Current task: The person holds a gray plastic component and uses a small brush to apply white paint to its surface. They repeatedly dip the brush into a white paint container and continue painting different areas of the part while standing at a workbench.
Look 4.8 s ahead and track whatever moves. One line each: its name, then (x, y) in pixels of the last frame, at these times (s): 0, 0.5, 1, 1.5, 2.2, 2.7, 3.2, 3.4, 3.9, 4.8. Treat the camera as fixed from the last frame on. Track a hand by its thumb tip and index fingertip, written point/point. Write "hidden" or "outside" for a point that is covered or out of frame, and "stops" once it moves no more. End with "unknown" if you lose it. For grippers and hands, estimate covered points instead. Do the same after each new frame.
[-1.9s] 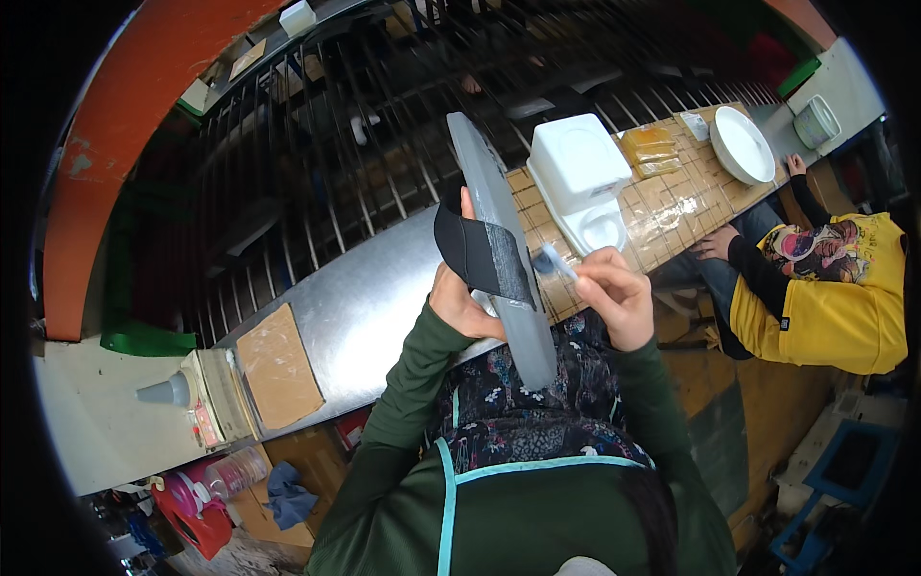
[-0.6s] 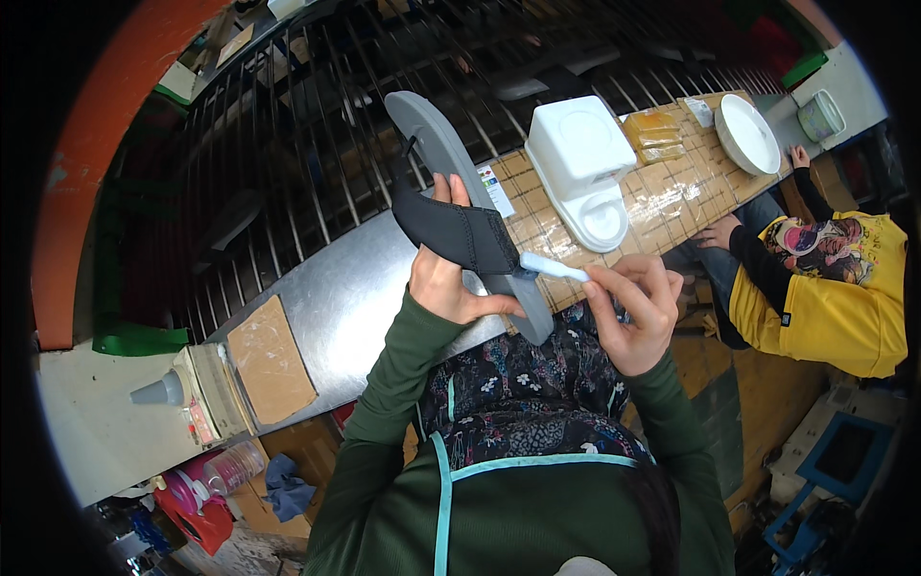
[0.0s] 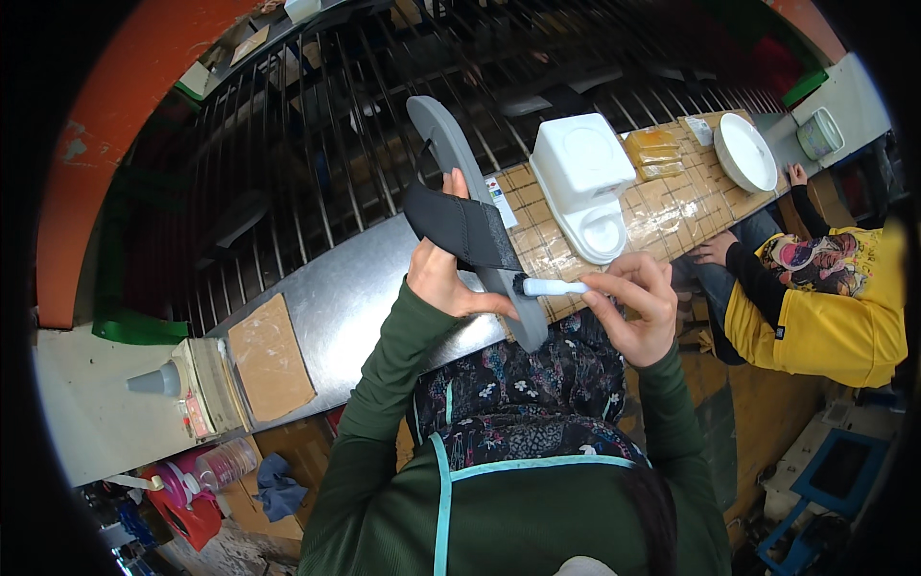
gray sandal with black strap: (472, 223) (462, 216) (465, 203) (495, 205) (536, 245) (561, 280) (567, 300) (572, 301) (568, 303) (571, 309)
small pale blue brush: (561, 288) (561, 291) (570, 277) (576, 238) (575, 225) (577, 232) (581, 237) (574, 225) (577, 246) (592, 267)
left hand: (512, 326)/(460, 179) (500, 292)/(461, 187) (498, 255)/(414, 145) (487, 209)/(488, 177) (497, 215)/(549, 218) (505, 230)/(573, 254) (493, 228)/(599, 274) (510, 234)/(585, 278) (506, 234)/(580, 284) (499, 234)/(577, 287)
right hand: (587, 298)/(589, 277) (583, 302)/(586, 282) (588, 290)/(593, 265) (595, 258)/(601, 230) (597, 238)/(599, 211) (606, 236)/(602, 214) (608, 239)/(604, 219) (605, 232)/(605, 208) (607, 251)/(601, 230) (610, 272)/(608, 252)

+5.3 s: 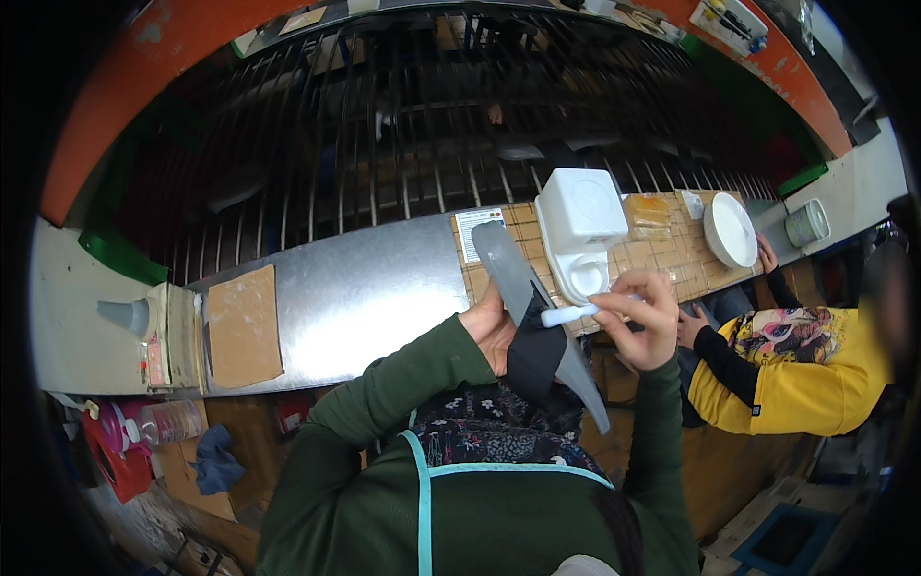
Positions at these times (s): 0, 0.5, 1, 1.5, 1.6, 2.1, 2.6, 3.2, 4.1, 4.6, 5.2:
gray sandal with black strap: (538, 330) (526, 334) (489, 274) (476, 225) (454, 223) (400, 253) (419, 269) (483, 276) (518, 274) (526, 281) (527, 284)
small pale blue brush: (578, 312) (560, 266) (615, 344) (597, 328) (578, 320) (615, 322) (609, 290) (598, 306) (565, 282) (592, 252) (594, 259)
left hand: (501, 259)/(556, 304) (515, 293)/(543, 269) (438, 233)/(480, 230) (466, 283)/(439, 223) (439, 254)/(411, 215) (368, 275)/(356, 238) (393, 297)/(382, 252) (462, 291)/(456, 265) (507, 315)/(495, 288) (510, 326)/(495, 306) (509, 330)/(495, 308)
right hand: (594, 314)/(596, 294) (578, 270)/(587, 251) (586, 363)/(605, 298) (552, 330)/(586, 281) (527, 336)/(562, 284) (626, 337)/(626, 334) (617, 300)/(622, 295) (607, 315)/(600, 319) (578, 302)/(584, 288) (602, 274)/(616, 257) (605, 281)/(616, 261)

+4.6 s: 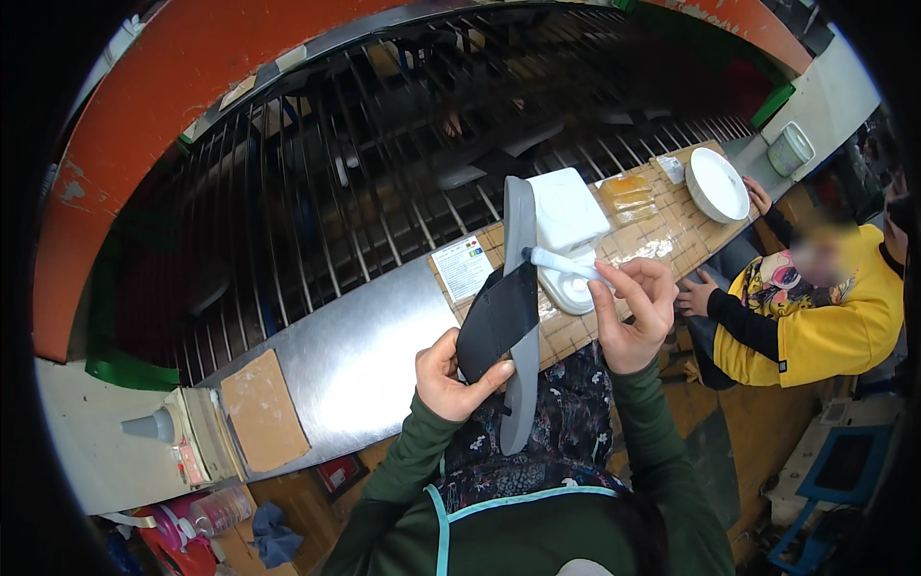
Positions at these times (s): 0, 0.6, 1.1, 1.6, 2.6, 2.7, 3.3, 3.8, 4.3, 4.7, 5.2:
gray sandal with black strap: (514, 314) (516, 316) (513, 315) (510, 310) (490, 294) (489, 287) (472, 270) (480, 273) (482, 274) (481, 276) (460, 270)
small pale blue brush: (574, 266) (578, 273) (570, 286) (566, 298) (550, 321) (549, 316) (539, 329) (544, 285) (546, 294) (542, 311) (529, 334)
left hand: (509, 364)/(489, 346) (508, 368)/(490, 348) (507, 369)/(486, 344) (504, 356)/(486, 333) (483, 337)/(465, 308) (482, 333)/(464, 305) (465, 307)/(444, 279) (466, 315)/(448, 277) (475, 326)/(456, 294) (473, 324)/(455, 293) (453, 301)/(434, 275)
right hand: (590, 286)/(600, 265) (596, 291)/(601, 269) (592, 298)/(597, 275) (589, 308)/(593, 284) (575, 321)/(574, 302) (575, 319)/(573, 302) (563, 330)/(561, 312) (573, 298)/(572, 280) (577, 302)/(577, 281) (572, 314)/(570, 296) (551, 340)/(551, 319)

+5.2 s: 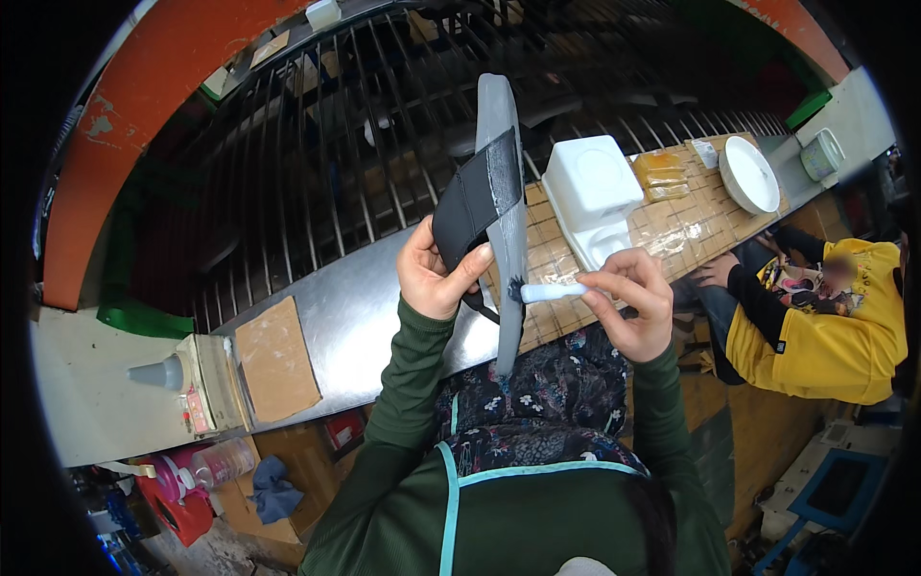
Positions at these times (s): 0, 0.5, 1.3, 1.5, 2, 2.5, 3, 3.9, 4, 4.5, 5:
gray sandal with black strap: (497, 219) (507, 238) (472, 230) (466, 219) (469, 216) (476, 211) (464, 205) (458, 190) (461, 191) (480, 193) (474, 187)
small pale blue brush: (560, 291) (574, 227) (550, 285) (567, 308) (565, 282) (566, 266) (562, 278) (566, 268) (566, 262) (547, 217) (527, 202)
left hand: (487, 248)/(469, 222) (481, 264)/(465, 201) (451, 235)/(430, 207) (464, 238)/(432, 213) (490, 255)/(446, 229) (498, 260)/(456, 232) (483, 248)/(440, 225) (459, 198)/(434, 189) (458, 192)/(436, 186) (456, 167)/(457, 176) (450, 159)/(459, 173)
right hand: (581, 299)/(583, 278) (583, 255)/(584, 238) (568, 299)/(564, 288) (582, 321)/(580, 305) (585, 298)/(584, 281) (594, 278)/(593, 257) (593, 286)/(589, 269) (586, 281)/(587, 257) (586, 276)/(588, 251) (577, 228)/(573, 205) (565, 208)/(553, 183)

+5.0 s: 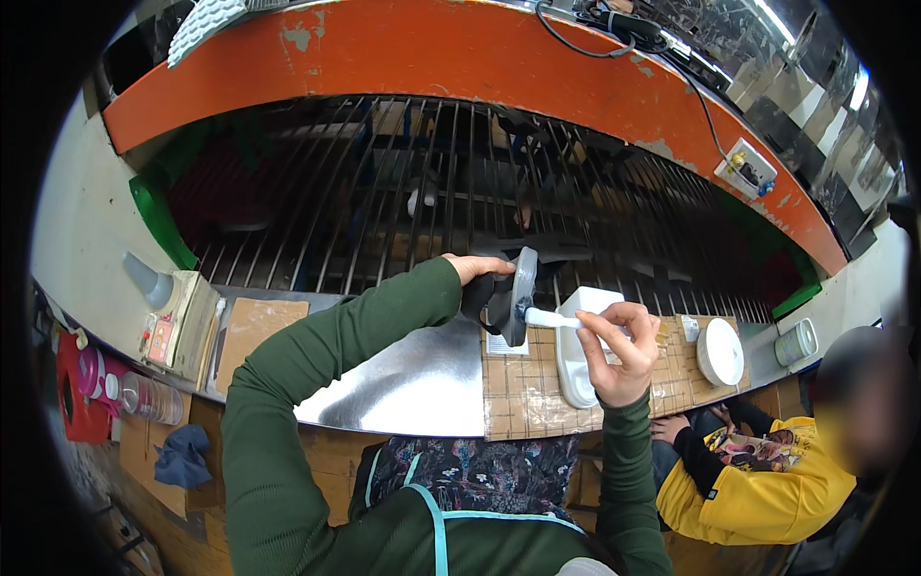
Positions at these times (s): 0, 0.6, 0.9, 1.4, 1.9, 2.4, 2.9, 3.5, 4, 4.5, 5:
gray sandal with black strap: (511, 294) (457, 269) (434, 296) (465, 303) (493, 321) (474, 308) (470, 312) (491, 334) (472, 323) (475, 337) (455, 311)
small pale blue brush: (558, 320) (593, 288) (585, 305) (482, 385) (525, 355) (485, 408) (484, 417) (522, 355) (515, 396) (563, 336) (585, 382)
left hand: (505, 265)/(503, 278) (428, 246)/(452, 247) (388, 299)/(415, 276) (431, 307)/(454, 279) (471, 363)/(479, 318) (440, 313)/(461, 289) (444, 329)/(461, 309) (468, 352)/(489, 317) (449, 365)/(464, 329) (448, 366)/(461, 330) (433, 355)/(444, 319)
right hand: (581, 333)/(583, 313) (599, 315)/(590, 307) (594, 319)/(577, 315) (508, 397)/(511, 381) (538, 379)/(550, 359) (500, 419)/(508, 401) (498, 420)/(505, 402) (534, 369)/(544, 352) (530, 400)/(540, 383) (581, 350)/(594, 333) (573, 390)/(561, 382)

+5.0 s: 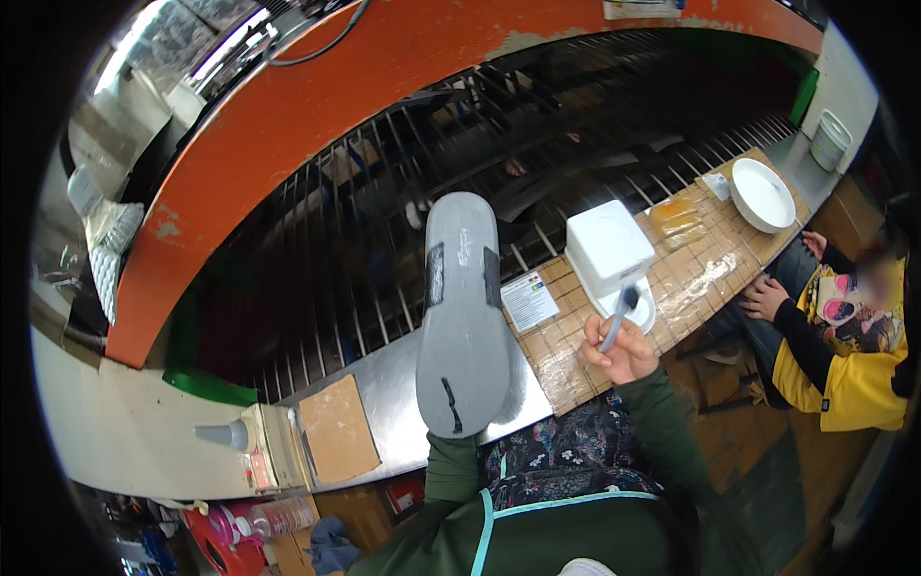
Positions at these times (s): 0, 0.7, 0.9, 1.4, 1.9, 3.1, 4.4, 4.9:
gray sandal with black strap: (463, 315) (445, 340) (447, 344) (392, 313) (343, 281) stops
small pale blue brush: (617, 320) (542, 315) (521, 320) (600, 340) (608, 353) (662, 359) (668, 324) (659, 311)
gray sandal with black strap: (532, 193) (532, 193) (532, 193) (532, 193) (532, 193) (474, 228) hidden (561, 351)
left hand: (453, 373)/(453, 330) (447, 386)/(447, 342) (449, 379)/(448, 337) (385, 330)/(371, 311) (337, 292)/(341, 299) (434, 228)/(424, 226) unknown
right hand: (608, 335)/(592, 333) (559, 330)/(557, 316) (547, 331)/(544, 315) (598, 352)/(582, 346) (608, 360)/(599, 367) (667, 365)/(658, 353) (671, 321)/(673, 324) (667, 319)/(670, 310)

